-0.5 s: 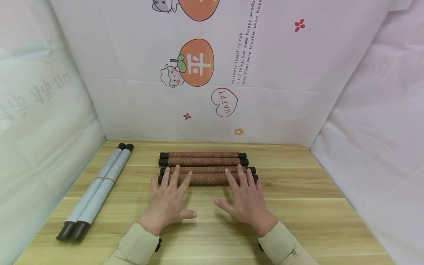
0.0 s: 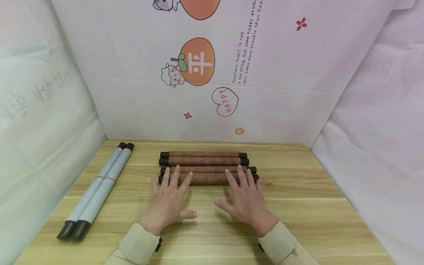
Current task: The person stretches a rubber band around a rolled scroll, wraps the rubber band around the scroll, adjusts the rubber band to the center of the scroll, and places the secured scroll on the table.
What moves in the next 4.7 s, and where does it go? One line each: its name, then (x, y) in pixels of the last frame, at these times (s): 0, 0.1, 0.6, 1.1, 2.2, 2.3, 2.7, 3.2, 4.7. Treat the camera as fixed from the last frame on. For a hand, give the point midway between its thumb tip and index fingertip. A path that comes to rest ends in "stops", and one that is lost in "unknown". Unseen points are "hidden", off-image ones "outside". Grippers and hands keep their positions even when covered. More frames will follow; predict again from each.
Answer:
thin yellow rubber band: (269, 184) (269, 184) (269, 184) hidden hidden hidden (244, 175) (216, 189) (208, 194)
left hand: (198, 193) (198, 193) (199, 193) (200, 196) (203, 201) (204, 201) (209, 200) (218, 196) (211, 194)

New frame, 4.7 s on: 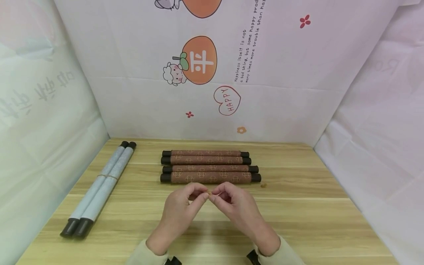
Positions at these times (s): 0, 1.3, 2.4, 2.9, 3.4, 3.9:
thin yellow rubber band: (210, 194) (209, 199) (214, 199) (212, 200) stops
right hand: (215, 197) (216, 198) (224, 186) (217, 196) (213, 194) (217, 199)

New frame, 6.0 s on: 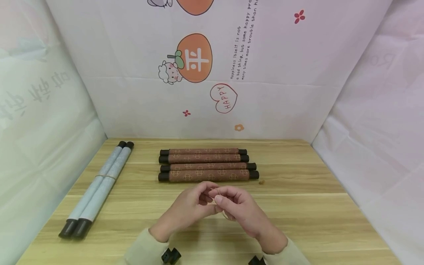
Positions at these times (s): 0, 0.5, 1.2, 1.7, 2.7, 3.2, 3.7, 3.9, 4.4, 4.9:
brown patterned rolled scroll: (208, 173) (208, 173) (209, 172) (209, 172) (199, 180) (193, 186) stops
left hand: (225, 197) (217, 178) (217, 172) (215, 173) (206, 179) (202, 184) stops
right hand: (218, 198) (218, 201) (217, 202) (216, 203) stops

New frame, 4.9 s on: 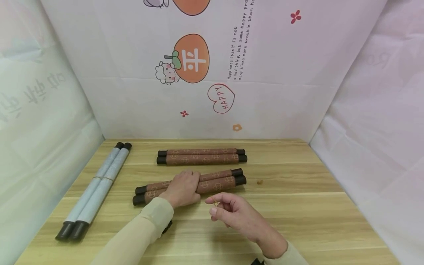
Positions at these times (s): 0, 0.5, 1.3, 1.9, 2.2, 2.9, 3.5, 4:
brown patterned rolled scroll: (191, 187) (189, 189) (181, 193) (176, 197) (177, 197) (182, 199) (183, 202) (184, 205)
thin yellow rubber band: (217, 204) (218, 203) (232, 201) (244, 182) (242, 185) (234, 192) (230, 193) (228, 198)
left hand: (202, 187) (204, 190) (201, 189) (195, 193) (196, 195) (206, 199) (220, 198) (221, 201)
right hand: (213, 206) (215, 205) (231, 186) (245, 178) (242, 181) (233, 193) (232, 196) (231, 199)

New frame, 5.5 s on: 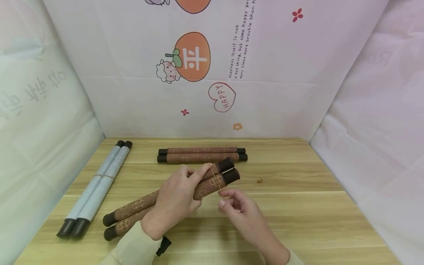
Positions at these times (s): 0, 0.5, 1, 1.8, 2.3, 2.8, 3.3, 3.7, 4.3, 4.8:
brown patterned rolled scroll: (174, 198) (173, 200) (174, 199) (172, 197) (169, 191) (169, 188) (175, 189) (180, 193) (182, 194) (174, 195)
thin yellow rubber band: (217, 183) (217, 185) (218, 189) (214, 189) (213, 189) (209, 174) (214, 178) (212, 184) (216, 195) (219, 201)
left hand: (208, 181) (210, 182) (209, 181) (204, 176) (199, 170) (199, 168) (202, 171) (208, 182) (209, 191) (209, 197)
right hand: (224, 196) (225, 203) (228, 213) (231, 223) (236, 230) (246, 221) (251, 208) (248, 194) (247, 188) (244, 181)

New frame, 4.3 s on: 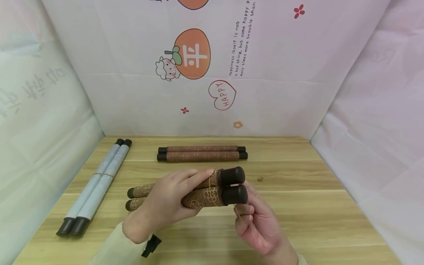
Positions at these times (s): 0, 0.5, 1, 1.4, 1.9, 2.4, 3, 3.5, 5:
brown patterned rolled scroll: (182, 193) (174, 194) (170, 195) (167, 196) (169, 198) (168, 201) (165, 202) (166, 205) (162, 210)
thin yellow rubber band: (216, 194) (220, 200) (230, 192) (227, 191) (226, 197) (222, 196) (217, 191) (218, 187) (218, 184)
left hand: (210, 190) (209, 196) (213, 191) (217, 191) (220, 191) (216, 193) (210, 193) (209, 189) (216, 185)
right hand: (248, 187) (244, 180) (230, 186) (225, 187) (225, 197) (224, 197) (226, 196) (233, 195) (227, 187)

